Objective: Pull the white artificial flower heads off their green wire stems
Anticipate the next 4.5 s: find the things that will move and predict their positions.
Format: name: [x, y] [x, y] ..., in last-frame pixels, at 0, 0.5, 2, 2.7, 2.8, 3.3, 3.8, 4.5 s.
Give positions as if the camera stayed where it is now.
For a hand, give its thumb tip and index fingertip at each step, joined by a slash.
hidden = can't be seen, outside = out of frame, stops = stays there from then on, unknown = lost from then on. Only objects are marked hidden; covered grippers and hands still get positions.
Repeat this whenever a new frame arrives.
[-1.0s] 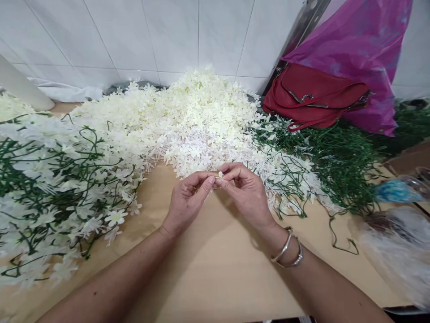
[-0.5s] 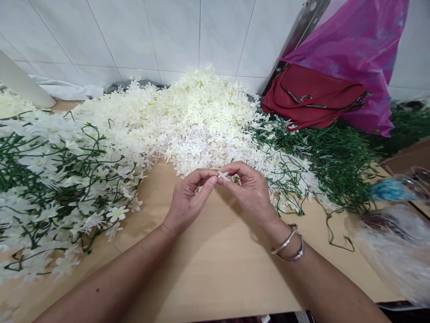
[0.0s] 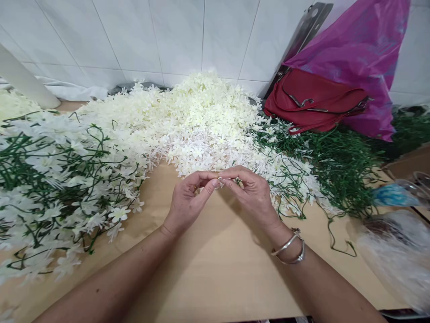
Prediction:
green wire stem: hidden hidden [249, 192] [198, 211] stops
white artificial flower head: [220, 181] [231, 172] [275, 154] [221, 184] [220, 184] [219, 183] [215, 186] [212, 185]
left hand: [217, 180]/[218, 181] [207, 175]/[209, 171] [250, 172]/[250, 174] [213, 182]/[209, 186] [215, 184]/[211, 189] [214, 186]/[212, 190] [212, 188]/[210, 193] [213, 188]/[208, 193]
right hand: [223, 179]/[220, 179] [233, 170]/[235, 170] [274, 151]/[274, 150] [221, 182]/[221, 180] [221, 182]/[221, 181] [219, 184]/[220, 184] [213, 187]/[217, 187] [210, 186]/[215, 187]

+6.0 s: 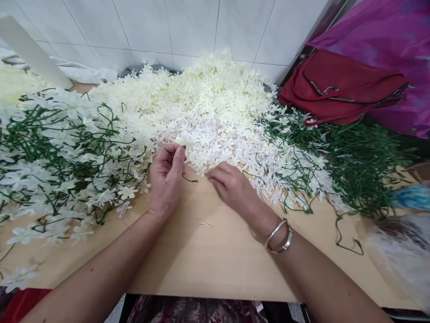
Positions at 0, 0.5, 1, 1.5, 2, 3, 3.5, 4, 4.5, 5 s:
green wire stem: [186, 176] [201, 194] [198, 186] stops
white artificial flower head: [187, 146] [223, 184] stops
white artificial flower head: hidden [230, 157] [215, 162] [199, 156] [187, 155] [190, 154] [196, 160] [202, 152] [206, 156] [206, 154]
small white plastic stamen: [205, 223] [205, 223] [205, 223] [203, 223] [214, 201] [237, 156] [230, 150] [217, 146] [207, 156] hidden
left hand: [186, 146]/[185, 155] [214, 174]/[215, 174] [214, 169]/[211, 164] [203, 156]/[191, 157] [198, 157]/[191, 144] [197, 155]/[193, 151] [204, 156]/[206, 158] [204, 147]/[198, 148] [206, 150]/[204, 155] [200, 147]/[199, 155]
right hand: [210, 180]/[204, 182] [228, 166]/[230, 154] [223, 169]/[217, 172] [196, 231]/[203, 224] [219, 215]/[217, 229] [235, 158]/[239, 156] [230, 150]/[234, 151] [219, 147]/[219, 148] [213, 157]/[212, 160] [216, 155]/[216, 158]

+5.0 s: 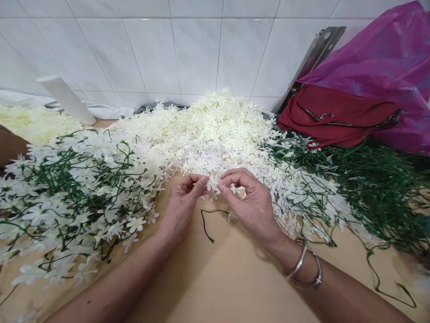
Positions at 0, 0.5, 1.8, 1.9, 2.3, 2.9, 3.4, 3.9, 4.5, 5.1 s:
green wire stem: [205, 214] [205, 214] [205, 214] [205, 214] [205, 214] [205, 214] [205, 214] [207, 218] [230, 214] [209, 206]
white artificial flower head: [232, 216] [232, 216] [232, 216] [232, 216] [232, 216] [232, 216] [232, 216] [232, 216] [248, 220] [232, 221]
white artificial flower head: [214, 183] [216, 184] [220, 179] [219, 179] [217, 178] [218, 179] [219, 180] [229, 176] [230, 173] [222, 188]
left hand: [208, 177]/[206, 183] [214, 181]/[212, 187] [216, 180]/[215, 184] [216, 180]/[215, 184] [215, 181]/[215, 185] [218, 183]/[216, 179] [218, 185]/[216, 185] [224, 212]/[222, 207] [230, 218]/[229, 219] [220, 190]/[212, 190]
right hand: [223, 183]/[223, 187] [221, 186]/[220, 191] [222, 182]/[223, 184] [222, 182]/[224, 184] [222, 182]/[221, 184] [221, 182]/[221, 186] [219, 183]/[222, 180] [231, 173]/[235, 175] [230, 172]/[231, 171] [222, 186]/[231, 181]

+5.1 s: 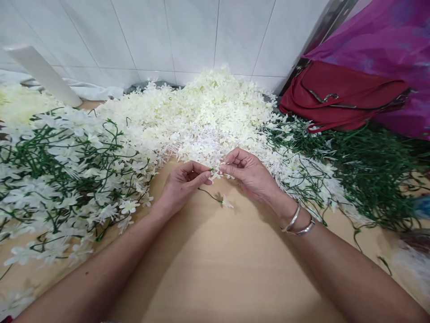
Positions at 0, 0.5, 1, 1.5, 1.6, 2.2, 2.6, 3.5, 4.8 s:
right hand: [218, 169]/[227, 164] [217, 172]/[225, 169] [213, 174]/[223, 171] [210, 173]/[220, 173] [209, 172]/[219, 172] [214, 175]/[218, 173] [210, 177]/[216, 176] [217, 174]/[215, 165] [219, 170]/[214, 164]

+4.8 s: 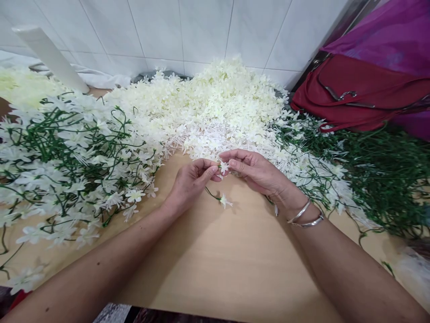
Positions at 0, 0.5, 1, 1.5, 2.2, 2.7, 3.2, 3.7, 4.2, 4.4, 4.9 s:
white artificial flower head: [225, 202] [226, 203] [225, 205] [233, 199] [225, 204] [226, 192] hidden hidden hidden hidden hidden
white artificial flower head: [224, 168] [223, 167] [220, 169] [224, 165] [221, 169] [222, 157] hidden hidden hidden hidden hidden
left hand: [222, 166]/[220, 170] [224, 169]/[219, 172] [223, 170]/[218, 175] [224, 168]/[221, 171] [222, 169]/[219, 173] [215, 157]/[216, 158] unknown
right hand: [226, 165]/[221, 158] [221, 168]/[224, 167] [219, 170]/[223, 170] [223, 167]/[224, 165] [221, 168]/[224, 168] [227, 154]/[226, 156] [236, 149]/[235, 150] [234, 159]/[233, 163] [237, 149]/[236, 152] [237, 150]/[235, 149] [228, 155]/[229, 156]

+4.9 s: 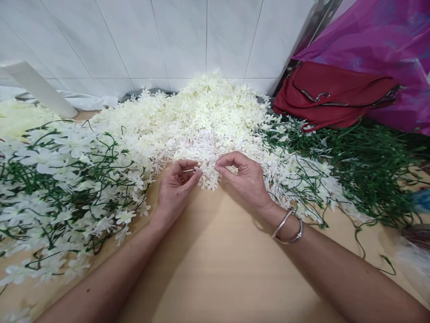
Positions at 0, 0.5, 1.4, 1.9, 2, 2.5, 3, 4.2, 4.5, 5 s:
white artificial flower head: [201, 168] [199, 169] [212, 170] [211, 169] [211, 170] [212, 170] [209, 175] [214, 165] [224, 164] [231, 159]
left hand: [204, 171]/[196, 165] [200, 166]/[192, 169] [208, 178]/[208, 177] [210, 176]/[206, 174] [211, 177]/[207, 176] [207, 175]/[208, 173] [208, 174]/[206, 175] [207, 175]/[205, 167] [180, 161]/[176, 149] [200, 172]/[208, 170]
right hand: [217, 166]/[218, 166] [213, 169]/[210, 169] [210, 175]/[218, 166] [209, 174]/[215, 163] [210, 174]/[215, 164] [206, 173]/[211, 170] [205, 173]/[211, 175] [216, 166]/[218, 168] [221, 162]/[226, 165] [232, 157]/[235, 158]

